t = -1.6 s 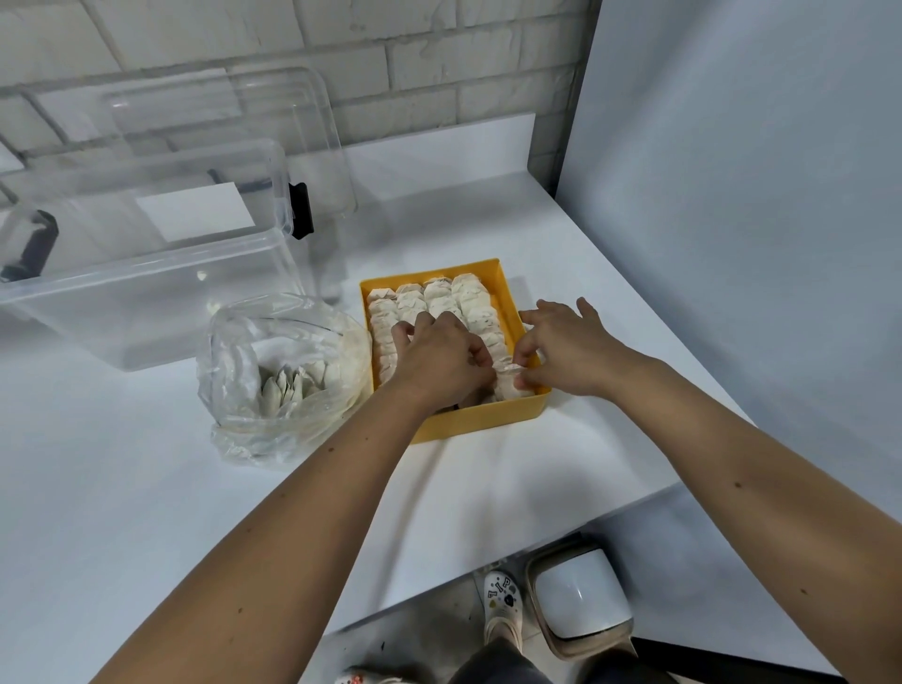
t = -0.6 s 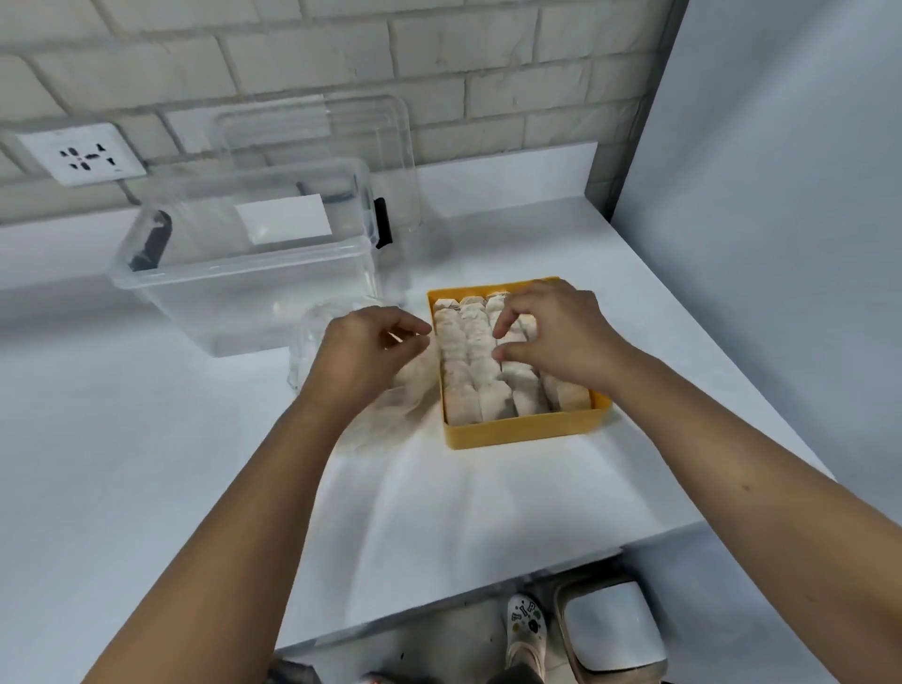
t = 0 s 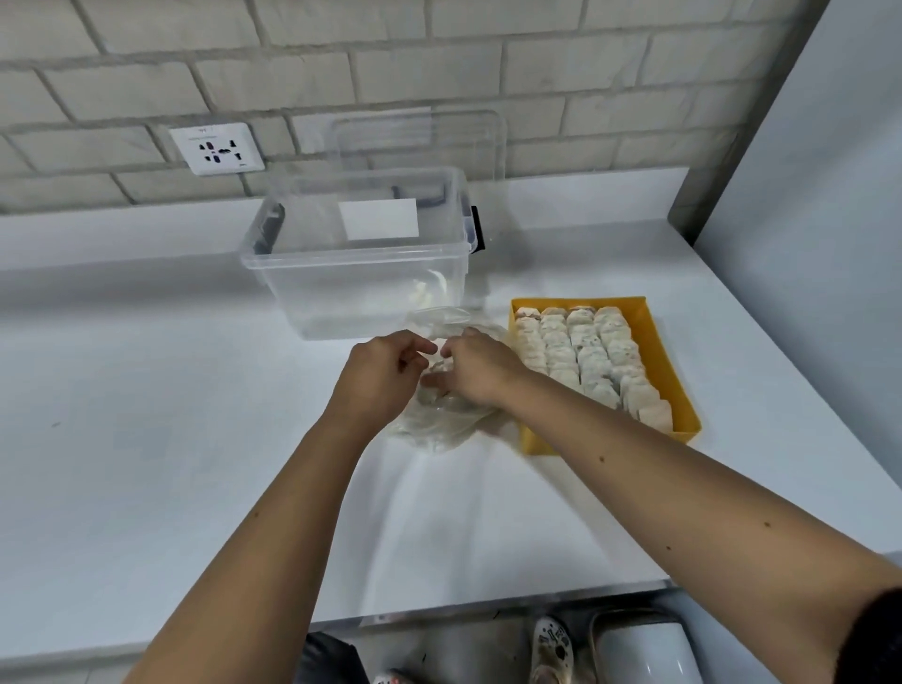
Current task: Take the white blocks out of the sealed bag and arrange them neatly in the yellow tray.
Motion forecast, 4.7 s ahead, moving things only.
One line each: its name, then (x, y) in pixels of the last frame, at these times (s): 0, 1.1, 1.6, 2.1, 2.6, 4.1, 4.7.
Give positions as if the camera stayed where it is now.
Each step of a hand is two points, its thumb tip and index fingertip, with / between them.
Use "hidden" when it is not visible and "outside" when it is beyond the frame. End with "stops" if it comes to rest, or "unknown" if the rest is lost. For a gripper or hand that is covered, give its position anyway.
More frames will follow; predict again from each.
white block: hidden (508, 355) (527, 321) (546, 417) (542, 417) hidden hidden
white block: hidden (439, 329) (485, 329) (479, 348) (485, 354) (541, 406) hidden
white block: hidden (470, 354) (514, 351) (504, 367) (504, 372) (511, 358) (558, 391)
left hand: (415, 362)/(433, 352) (461, 340)/(463, 344) (509, 342)/(516, 336) (493, 354)/(503, 352) (497, 358)/(501, 360) (496, 357)/(501, 335) (505, 342)/(502, 328)
right hand: (424, 375)/(442, 365) (516, 348)/(504, 317) (530, 335)/(530, 322) (541, 410)/(540, 411) (532, 408)/(536, 395) (536, 415)/(552, 390) (558, 392)/(586, 406)

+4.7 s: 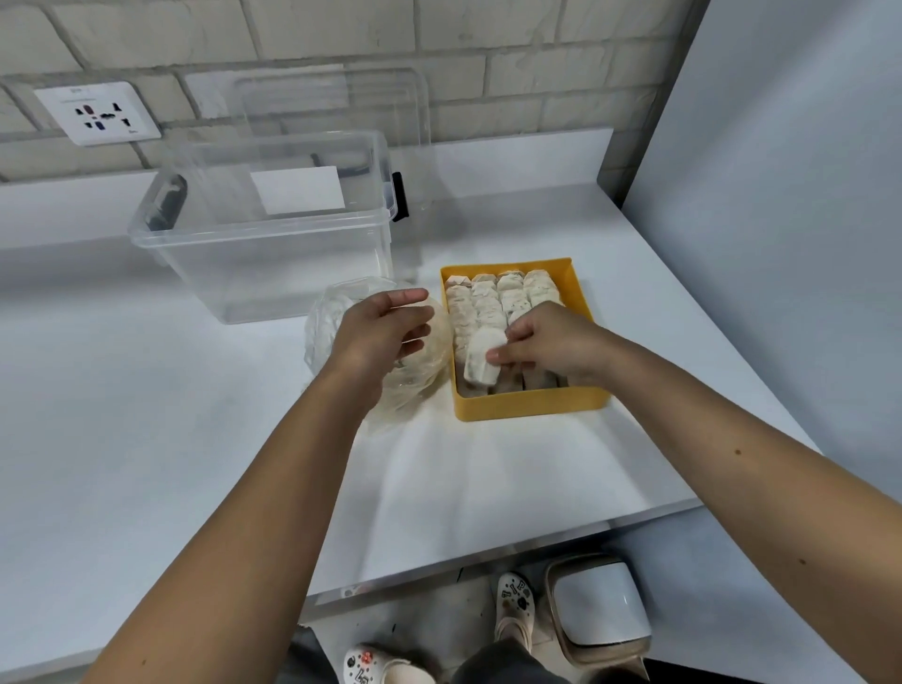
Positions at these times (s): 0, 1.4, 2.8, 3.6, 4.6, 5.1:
white block: (483, 355) (474, 376) stops
white block: hidden hidden hidden (385, 316) (506, 371) (506, 374)
white block: hidden hidden (351, 313) (344, 313) (450, 324) (470, 334)
white block: hidden (365, 337) (339, 337) (335, 334) (442, 341) (460, 342)
left hand: (428, 310)/(425, 296) (341, 325)/(342, 310) (341, 328)/(345, 327) (331, 322)/(326, 315) (439, 325)/(436, 324) (465, 333)/(456, 322)
right hand: (485, 357)/(513, 369) (380, 334)/(386, 331) (366, 288)/(373, 298) (396, 332)/(397, 307) (508, 384)/(528, 378) (480, 331)/(489, 325)

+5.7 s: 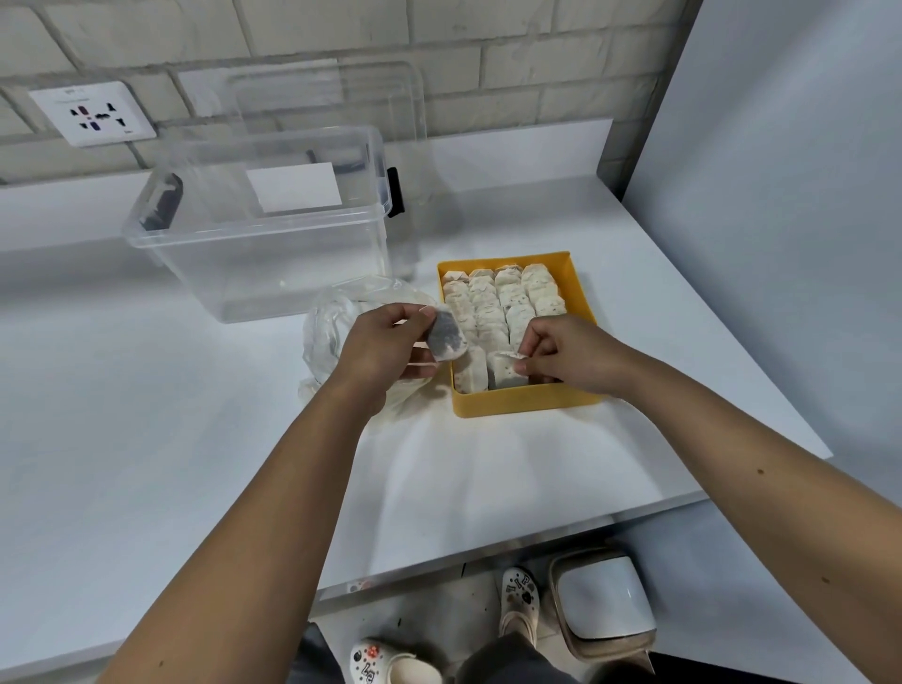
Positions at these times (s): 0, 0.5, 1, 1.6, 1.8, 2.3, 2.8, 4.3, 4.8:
clear plastic bag: (369, 346) (369, 346) (369, 346) (369, 346) (369, 346) (373, 356) (357, 356) (342, 361) (342, 361)
white block: (445, 336) (468, 338) (540, 344) (538, 367) stops
left hand: (430, 309)/(436, 317) (456, 312)/(459, 318) (483, 309)/(484, 312) (425, 309)/(432, 309) (340, 296)/(348, 295) (359, 341)/(345, 323) (301, 364)/(307, 341) (299, 328)/(284, 329) (289, 332)/(298, 338)
right hand: (513, 370)/(525, 363) (503, 355)/(510, 332) (543, 336)/(553, 331) (543, 363)/(550, 343) (475, 337)/(479, 318) (381, 349)/(371, 346) (378, 357)/(362, 342) (340, 356)/(357, 359) (345, 355)/(355, 356)

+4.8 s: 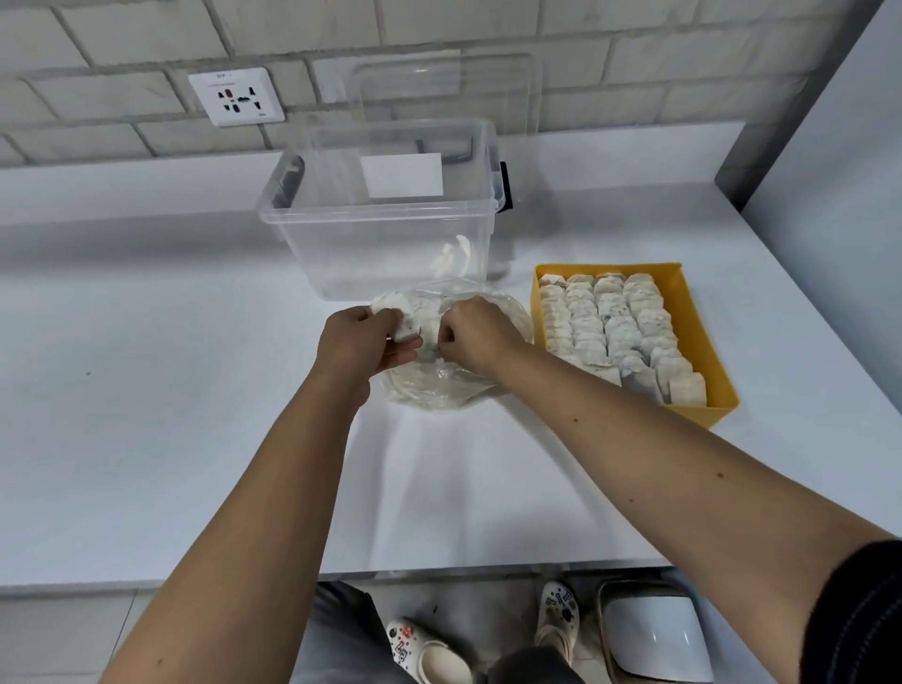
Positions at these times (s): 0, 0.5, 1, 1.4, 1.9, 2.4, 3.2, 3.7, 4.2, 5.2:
white block: hidden hidden hidden hidden hidden hidden (446, 283) (391, 293) (389, 301) hidden
white block: hidden hidden hidden (465, 328) (454, 322) (416, 320) (432, 320) hidden hidden hidden
white block: (397, 316) (434, 306) (430, 334) (423, 309) (417, 317) (412, 325) hidden hidden hidden hidden
left hand: (394, 318)/(400, 324) (444, 315)/(441, 331) (427, 339)/(433, 343) (414, 303)/(422, 305) (459, 317)/(461, 329) (408, 327)/(421, 323) (418, 310)/(436, 317) (383, 300)/(388, 300) (386, 309)/(391, 308) (458, 301)/(472, 316)
right hand: (437, 345)/(446, 348) (455, 315)/(455, 314) (490, 354)/(490, 350) (477, 315)/(477, 316) (450, 306)/(450, 303) (454, 362)/(440, 357) (464, 284)/(467, 268) (440, 347)/(428, 347) (405, 368)/(399, 359) (511, 302)/(519, 299)

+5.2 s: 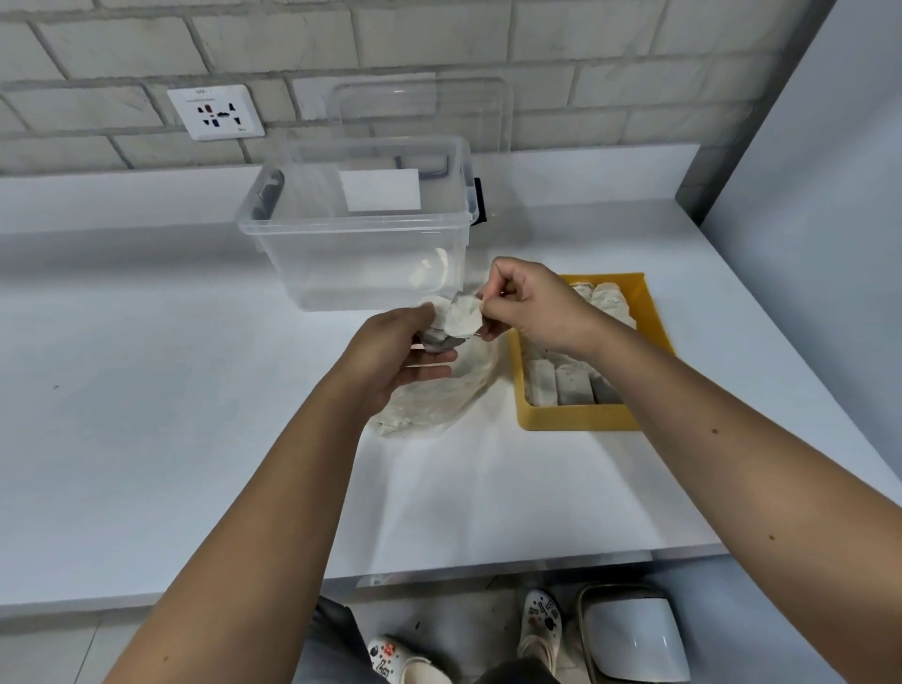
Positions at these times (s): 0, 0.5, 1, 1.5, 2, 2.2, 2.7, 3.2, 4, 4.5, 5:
white block: (462, 315) (523, 321) (586, 374) (581, 380) (581, 387) stops
white block: hidden hidden (531, 320) (535, 327) (557, 334) (563, 334) (612, 364) (610, 382) (618, 384) hidden hidden
white block: hidden hidden hidden hidden hidden hidden (538, 324) (541, 324) (584, 334) (622, 384) (611, 386)
left hand: (434, 308)/(448, 323) (519, 309)/(516, 318) (514, 318)/(511, 321) (515, 325)/(516, 329) (533, 329)/(539, 332) (555, 339)/(556, 333) (535, 337)/(535, 334) (540, 333)/(541, 332) (554, 333)/(562, 340) (540, 334)/(547, 341) (543, 341)/(548, 347)
right hand: (485, 309)/(492, 306) (533, 329)/(529, 318) (589, 379)/(600, 371) (581, 385)/(591, 384) (584, 321)/(580, 322) (557, 333)/(564, 314) (612, 365)/(620, 358) (608, 401)/(628, 394) (593, 322)/(602, 320) (627, 374)/(629, 368) (605, 382)/(608, 369)

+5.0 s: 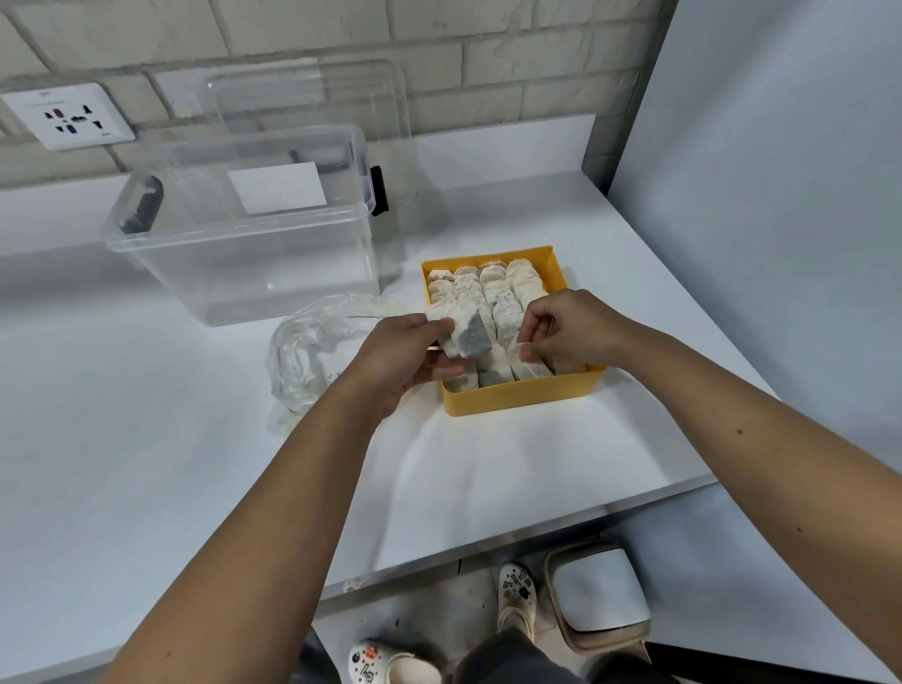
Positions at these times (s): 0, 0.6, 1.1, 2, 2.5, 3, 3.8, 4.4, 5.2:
white block: (468, 331) (528, 316) (567, 354) (569, 356) hidden hidden hidden hidden hidden
white block: (450, 326) (475, 328) (483, 340) (537, 325) (564, 352) (559, 352) (548, 351) stops
left hand: (453, 326)/(459, 332) (476, 324)/(479, 326) (481, 330)/(482, 335) (510, 323)/(508, 327) (446, 318)/(449, 319) (310, 333)/(311, 330) (294, 379)/(289, 311) (310, 365)/(297, 295) (315, 354)/(314, 308)
right hand: (522, 358)/(523, 345) (541, 306)/(548, 306) (570, 346)/(577, 341) (538, 322)/(548, 320) (572, 361)/(581, 356) (386, 326)/(378, 319) (348, 377)/(325, 377) (348, 387)/(343, 393) (347, 341)/(326, 321)

